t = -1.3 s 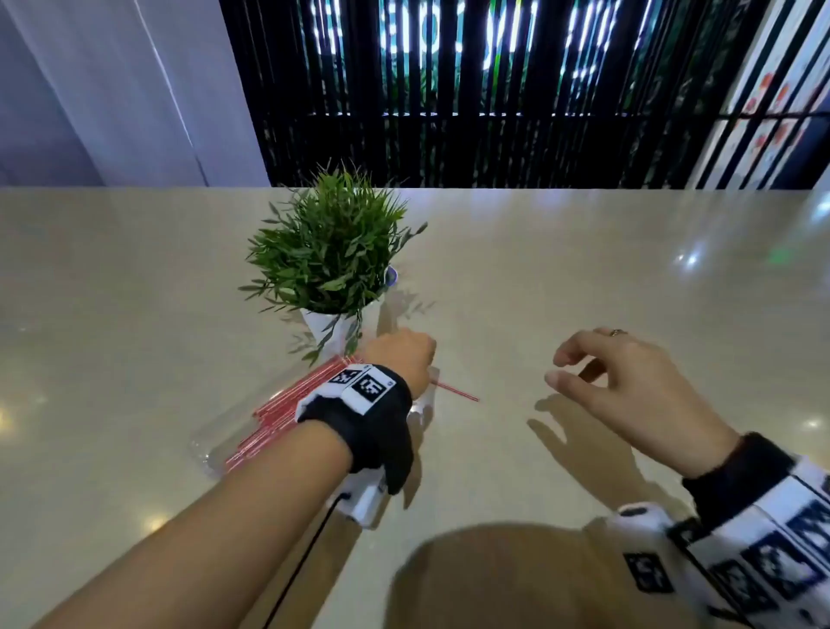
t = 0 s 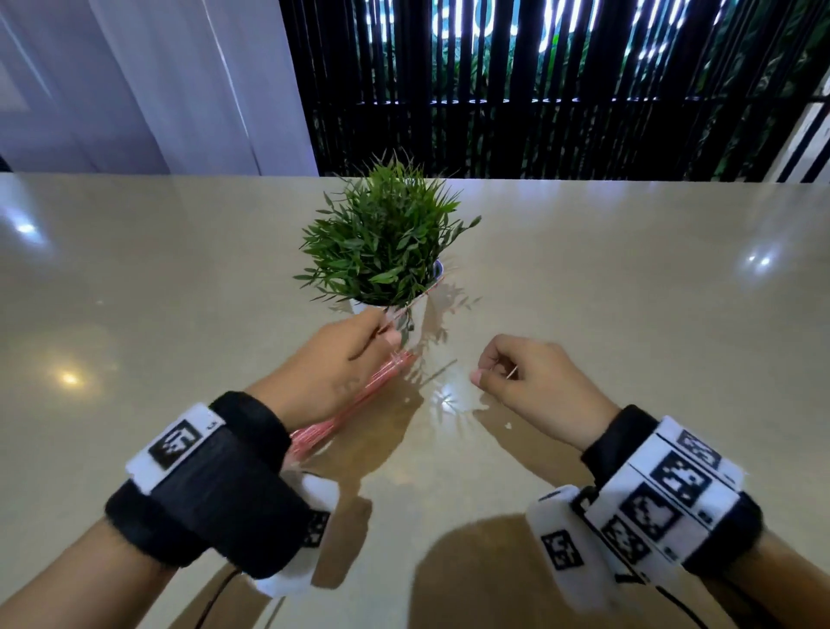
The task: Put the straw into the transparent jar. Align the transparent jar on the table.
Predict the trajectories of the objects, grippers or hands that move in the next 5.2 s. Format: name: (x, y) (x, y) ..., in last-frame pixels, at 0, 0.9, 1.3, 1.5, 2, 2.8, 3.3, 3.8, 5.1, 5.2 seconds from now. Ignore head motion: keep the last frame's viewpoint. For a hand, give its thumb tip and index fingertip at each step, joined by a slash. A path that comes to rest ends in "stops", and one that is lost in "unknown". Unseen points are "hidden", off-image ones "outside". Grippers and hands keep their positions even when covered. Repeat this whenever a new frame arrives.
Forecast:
red straw: (402, 309) (331, 356) (336, 358) (370, 345) (448, 266) (474, 38) (597, 28) (630, 142) hidden hidden
transparent jar of red straws: (350, 405) (327, 403) (340, 408) (361, 406) (554, 294) outside outside outside (647, 275) (630, 282)
left hand: (404, 327)/(391, 349) (316, 364)/(333, 357) (325, 367)/(343, 346) (355, 359)/(379, 339) (452, 282)/(490, 304) (504, 50)/(494, 45) (619, 37)/(609, 48) (647, 105)/(624, 155) (545, 317)/(533, 248) (546, 319)/(528, 260)
right hand: (469, 369)/(477, 375) (341, 369)/(356, 376) (349, 387)/(378, 371) (385, 374)/(424, 350) (504, 276)/(539, 225) (573, 286)/(626, 216) (592, 281)/(636, 213) (612, 276)/(665, 207) (578, 314)/(592, 245) (575, 315)/(588, 244)

